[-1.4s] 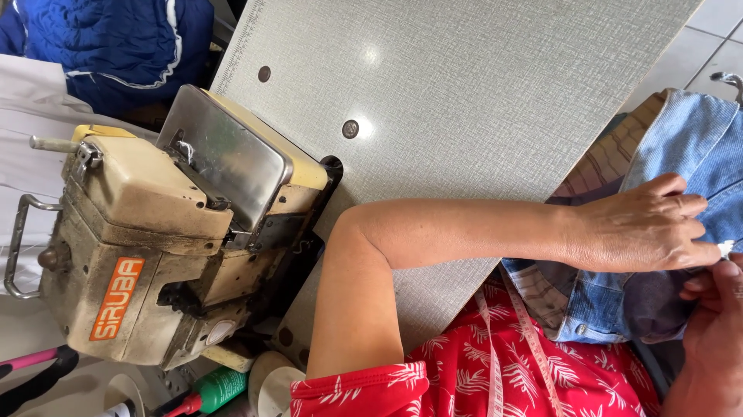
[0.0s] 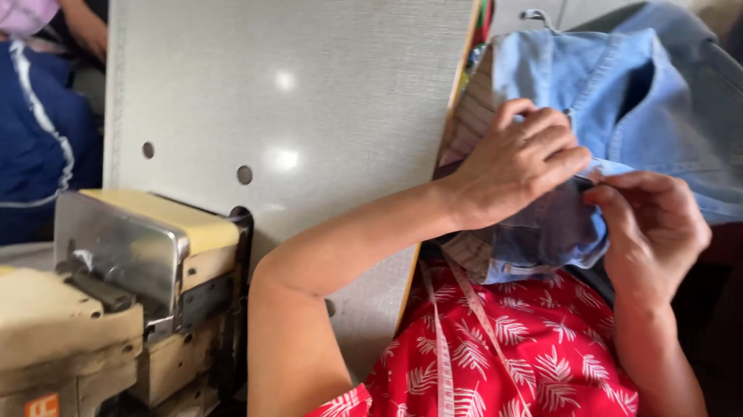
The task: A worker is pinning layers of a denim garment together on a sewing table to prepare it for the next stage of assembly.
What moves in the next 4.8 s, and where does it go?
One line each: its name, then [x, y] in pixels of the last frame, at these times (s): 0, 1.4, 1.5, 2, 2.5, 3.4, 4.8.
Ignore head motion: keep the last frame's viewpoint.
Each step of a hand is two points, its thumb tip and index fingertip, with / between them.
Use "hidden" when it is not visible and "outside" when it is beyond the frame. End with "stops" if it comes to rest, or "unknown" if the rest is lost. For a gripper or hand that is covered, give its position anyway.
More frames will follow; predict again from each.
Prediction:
light blue denim jeans: [592, 145] [556, 138] [554, 139] [555, 141] [586, 141] [590, 146] [555, 149]
small metal razor blade: [586, 182] hidden hidden [589, 177] [569, 177] [565, 190] [612, 176]
left hand: [563, 165]/[583, 156] [567, 149]/[597, 145] [575, 152]/[593, 147] [564, 155]/[591, 152] [546, 157]/[571, 162] [550, 160]/[562, 172] [557, 162]/[557, 172]
right hand: [598, 184]/[617, 184] [602, 176]/[605, 167] [602, 178]/[602, 169] [597, 184]/[601, 175] [579, 191]/[583, 181] [569, 201]/[578, 195] [628, 177]/[620, 176]

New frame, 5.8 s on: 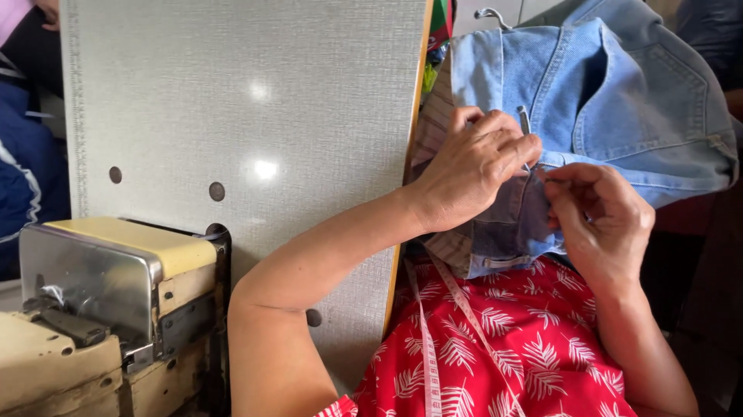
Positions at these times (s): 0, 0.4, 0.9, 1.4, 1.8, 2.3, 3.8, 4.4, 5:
small metal razor blade: [540, 171] [533, 174] [533, 176] [532, 179] [531, 181] [529, 182] [526, 187] [521, 187] [520, 189]
left hand: [512, 157]/[523, 168] [520, 159]/[528, 169] [521, 163]/[534, 166] [525, 166]/[532, 169] [521, 169]/[535, 168] stops
right hand: [555, 181]/[553, 179] [548, 181]/[549, 177] [545, 184]/[545, 179] [541, 189]/[545, 183] [539, 190]/[542, 184] [540, 193]/[543, 186] [544, 196]/[542, 187] [533, 196]/[536, 187] [533, 201]/[532, 192]

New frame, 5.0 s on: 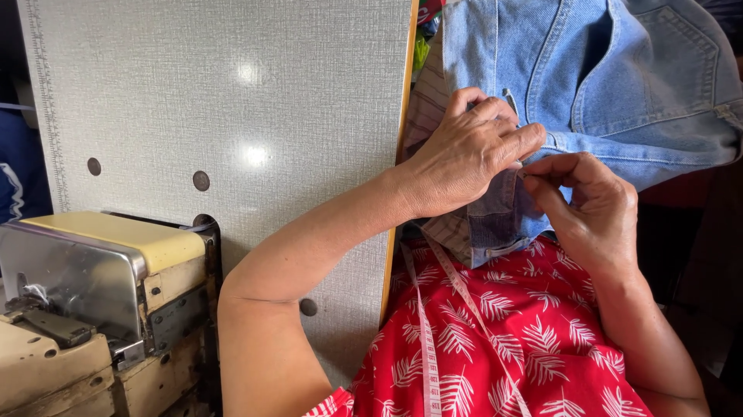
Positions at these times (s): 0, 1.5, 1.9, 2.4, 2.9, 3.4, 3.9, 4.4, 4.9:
small metal razor blade: [519, 169] [515, 160] [514, 159] [516, 162] [531, 151] [519, 161] [513, 167] [515, 170] [535, 160]
left hand: [514, 150]/[528, 152] [498, 139]/[510, 148] [503, 141]/[514, 147] [504, 140]/[515, 147] [497, 160]/[510, 148] [504, 136]/[517, 147] [503, 145]/[512, 148] [504, 152]/[511, 151] [514, 160]/[522, 154]
right hand: [532, 181]/[532, 172] [532, 168]/[529, 160] [527, 168]/[529, 157] [529, 171]/[529, 162] [538, 159]/[544, 150] [533, 170]/[531, 163] [526, 173]/[525, 169] [526, 177]/[527, 171] [540, 166]/[548, 159]

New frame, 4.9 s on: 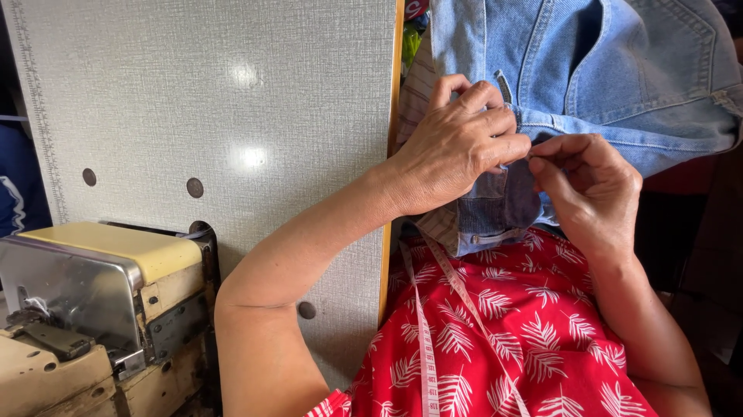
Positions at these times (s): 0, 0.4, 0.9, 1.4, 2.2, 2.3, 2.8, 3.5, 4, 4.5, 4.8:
light blue denim jeans: [554, 101] [554, 101] [553, 101] [553, 98] [521, 105] [500, 112] [511, 114] [513, 131] [511, 109] [518, 100] [518, 102]
small metal razor blade: [527, 155] [508, 164] [508, 164] [507, 169] hidden hidden hidden [550, 140] [518, 140] [519, 136] [520, 133]
left hand: [505, 156]/[512, 150] [501, 139]/[504, 152] [504, 152]/[504, 152] [501, 147]/[501, 151] [522, 165]/[513, 164] [539, 146]/[523, 158] [512, 135]/[500, 144] [503, 152]/[489, 169] [500, 153]/[479, 170] [487, 159]/[478, 167] [488, 151]/[479, 165]
right hand: [533, 161]/[540, 154] [520, 170]/[520, 162] [521, 172]/[521, 163] [520, 176]/[519, 170] [542, 158]/[549, 145] [564, 139]/[558, 138] [544, 132]/[551, 126] [551, 140]/[558, 140] [523, 141]/[531, 136] [515, 135]/[518, 132] [516, 131]/[521, 130]

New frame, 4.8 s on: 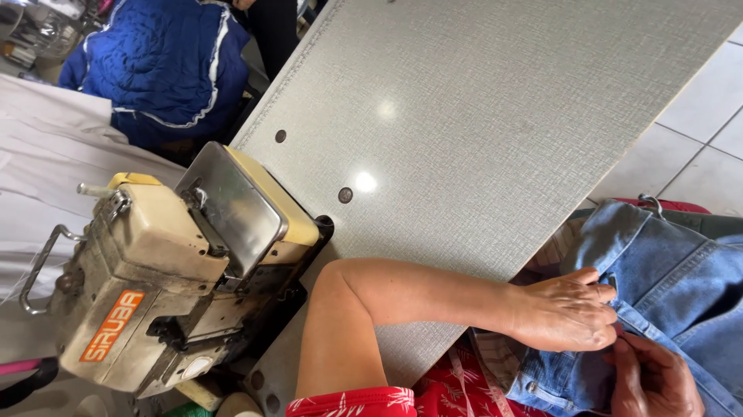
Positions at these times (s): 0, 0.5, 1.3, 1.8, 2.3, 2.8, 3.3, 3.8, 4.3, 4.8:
light blue denim jeans: [641, 313] [647, 309] [704, 341] [704, 334] [623, 311] [622, 317] [624, 315] [663, 322] [676, 330] [628, 312]
left hand: [587, 329]/[574, 334] [601, 329]/[585, 332] [622, 318]/[619, 330] [626, 322]/[624, 330] [632, 318]/[653, 328] [634, 322]/[644, 332] [636, 322]/[647, 333] [637, 344]/[644, 340] [631, 351]/[637, 347] [619, 330]/[633, 344]
right hand: [625, 332]/[630, 335] [633, 337]/[640, 340] [630, 360]/[636, 357] [624, 355]/[626, 349] [635, 348]/[645, 337] [634, 351]/[644, 341] [633, 349]/[641, 343] [627, 357]/[640, 352] [622, 368]/[634, 360] [623, 363]/[632, 354]

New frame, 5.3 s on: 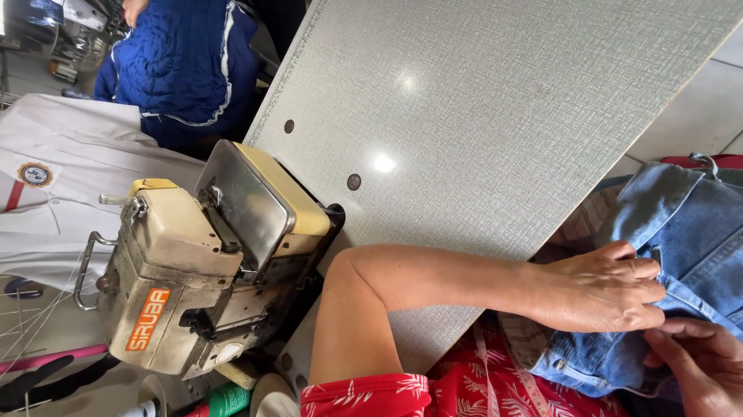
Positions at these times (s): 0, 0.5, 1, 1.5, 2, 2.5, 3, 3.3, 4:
small metal razor blade: hidden hidden [726, 333] outside [740, 310] [731, 308] [741, 315] [736, 315] outside
left hand: [624, 308]/[636, 320] [629, 309]/[630, 323] [669, 326]/[662, 326] [669, 311]/[664, 327] [670, 316]/[654, 325] [669, 322]/[651, 324] [674, 323]/[648, 325] [666, 321]/[642, 326] [676, 313]/[664, 322]
right hand: [652, 334]/[660, 325] [656, 333]/[667, 328] [734, 344]/[724, 349] outside/[739, 331] outside/[742, 319] [736, 321]/[734, 324] [725, 345]/[735, 326] [741, 325]/[738, 327] outside

